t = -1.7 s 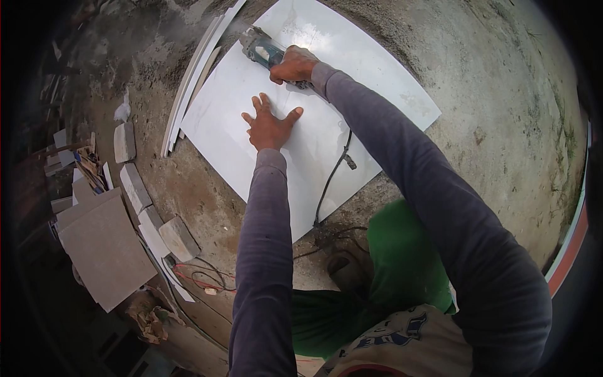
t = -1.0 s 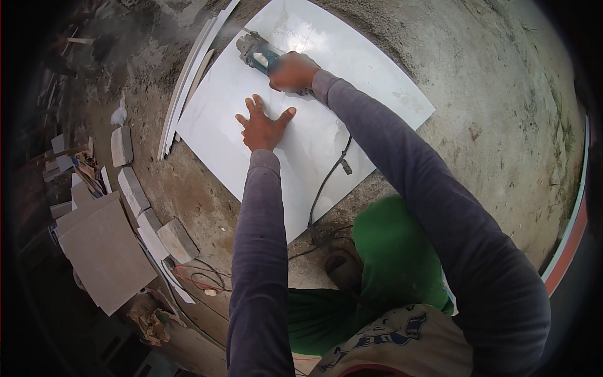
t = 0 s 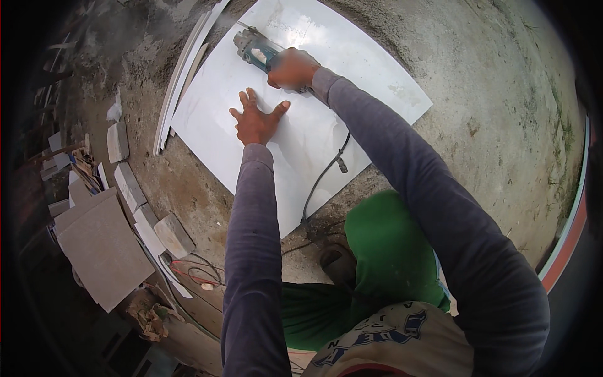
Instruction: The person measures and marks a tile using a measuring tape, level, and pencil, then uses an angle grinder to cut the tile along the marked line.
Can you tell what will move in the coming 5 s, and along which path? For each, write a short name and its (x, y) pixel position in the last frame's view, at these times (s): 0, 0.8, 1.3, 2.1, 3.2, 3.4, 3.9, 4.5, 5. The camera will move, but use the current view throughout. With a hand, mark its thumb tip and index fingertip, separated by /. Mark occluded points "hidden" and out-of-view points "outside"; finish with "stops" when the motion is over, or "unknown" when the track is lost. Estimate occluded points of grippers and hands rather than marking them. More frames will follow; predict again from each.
teal corded angle grinder: (266, 57) (272, 60) (271, 57) (275, 61) (283, 65) (281, 64) (284, 66) (290, 69) (290, 69)
left hand: (291, 106)/(246, 91) (265, 78)/(248, 81) (273, 55)/(277, 69) (277, 59)/(283, 72) (287, 63)/(293, 74) stops
right hand: (279, 86)/(288, 78) (283, 87)/(291, 82) (280, 87)/(288, 82) (283, 88)/(296, 83) (292, 92)/(305, 86) (293, 94)/(304, 88) (295, 95)/(307, 88) (299, 98)/(315, 91) (302, 100)/(315, 92)

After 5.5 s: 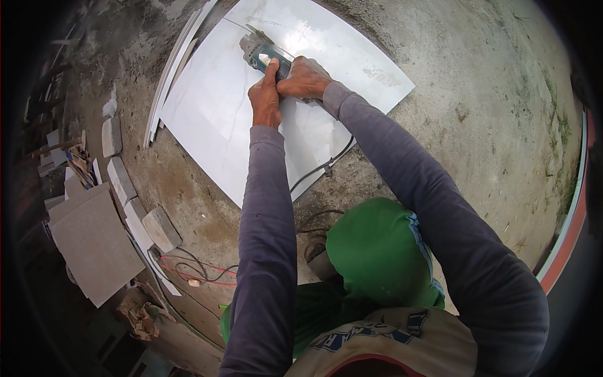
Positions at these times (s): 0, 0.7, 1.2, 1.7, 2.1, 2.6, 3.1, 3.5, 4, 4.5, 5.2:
teal corded angle grinder: (272, 60) (273, 61) (276, 65) (278, 66) (281, 68) (283, 69) (288, 71) (290, 74) (293, 77) (297, 78) (300, 82)
left hand: (276, 60)/(281, 71) (277, 62)/(285, 74) (279, 64)/(288, 77) (283, 66)/(292, 78) (287, 69)/(295, 81) (288, 71)/(297, 81) (292, 72)/(303, 84) (296, 74)/(304, 86) (297, 77)/(308, 89) (300, 79)/(312, 90) (306, 83)/(314, 93)
right hand: (285, 88)/(297, 83) (285, 91)/(298, 86) (289, 94)/(301, 89) (292, 94)/(306, 90) (297, 97)/(310, 93) (298, 98)/(312, 95) (303, 100)/(317, 97) (306, 104)/(324, 96) (309, 109)/(328, 98) (312, 106)/(326, 105) (315, 110)/(331, 107)

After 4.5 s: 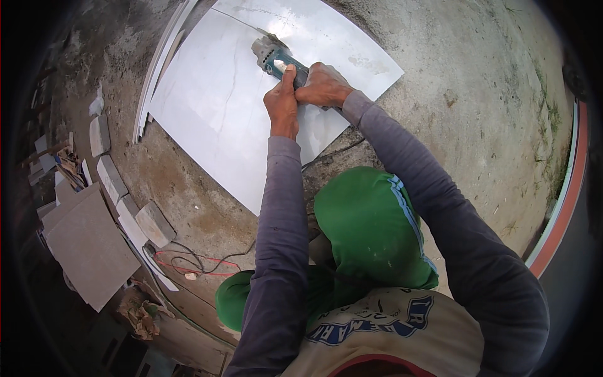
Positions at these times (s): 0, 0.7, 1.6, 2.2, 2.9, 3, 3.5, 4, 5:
teal corded angle grinder: (286, 66) (289, 70) (287, 77) (291, 76) (295, 72) (295, 73) (291, 70) (295, 73) (297, 73)
left hand: (291, 67)/(301, 77) (297, 70)/(304, 80) (291, 77)/(299, 78) (295, 75)/(298, 77) (298, 72)/(304, 82) (297, 71)/(304, 82) (293, 67)/(298, 79) (297, 70)/(304, 83) (301, 74)/(304, 83)
right hand: (302, 94)/(316, 92) (305, 97)/(320, 94) (310, 113)/(324, 98) (304, 106)/(316, 93) (309, 102)/(316, 95) (308, 101)/(315, 94) (303, 97)/(311, 89) (308, 100)/(316, 93) (310, 103)/(318, 96)

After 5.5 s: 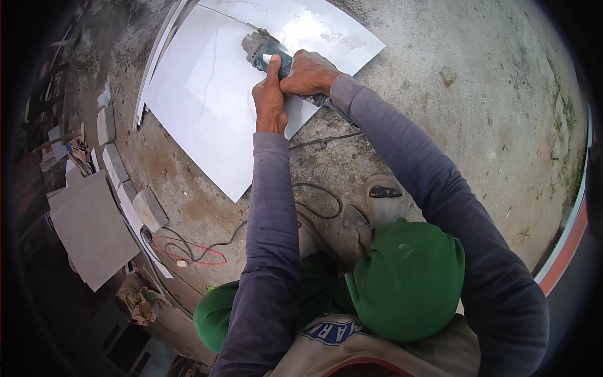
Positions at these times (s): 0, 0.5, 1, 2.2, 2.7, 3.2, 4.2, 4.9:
teal corded angle grinder: (275, 59) (277, 60) (279, 62) (286, 68) (288, 76) (293, 91) (293, 74) (295, 75)
left hand: (276, 58)/(287, 69) (280, 60)/(289, 71) (282, 61)/(291, 73) (289, 67)/(298, 76) (292, 78)/(305, 83) (294, 89)/(305, 89) (294, 71)/(303, 82) (294, 72)/(304, 86)
right hand: (289, 87)/(303, 81) (292, 89)/(304, 82) (293, 90)/(306, 84) (300, 96)/(313, 90) (307, 108)/(322, 99) (313, 124)/(329, 108) (310, 104)/(322, 93) (308, 105)/(318, 96)

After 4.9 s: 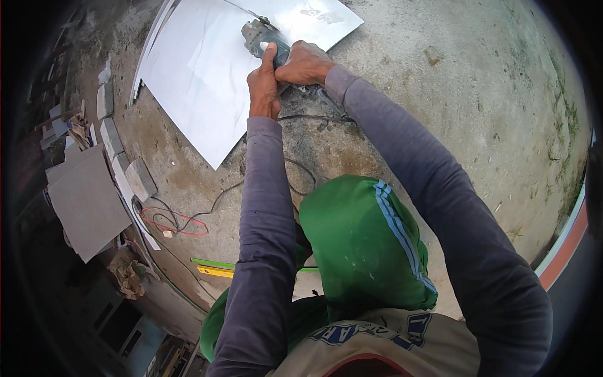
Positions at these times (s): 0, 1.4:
left hand: (271, 46)/(283, 60) (283, 53)/(293, 69)
right hand: (284, 76)/(297, 69) (295, 86)/(307, 78)

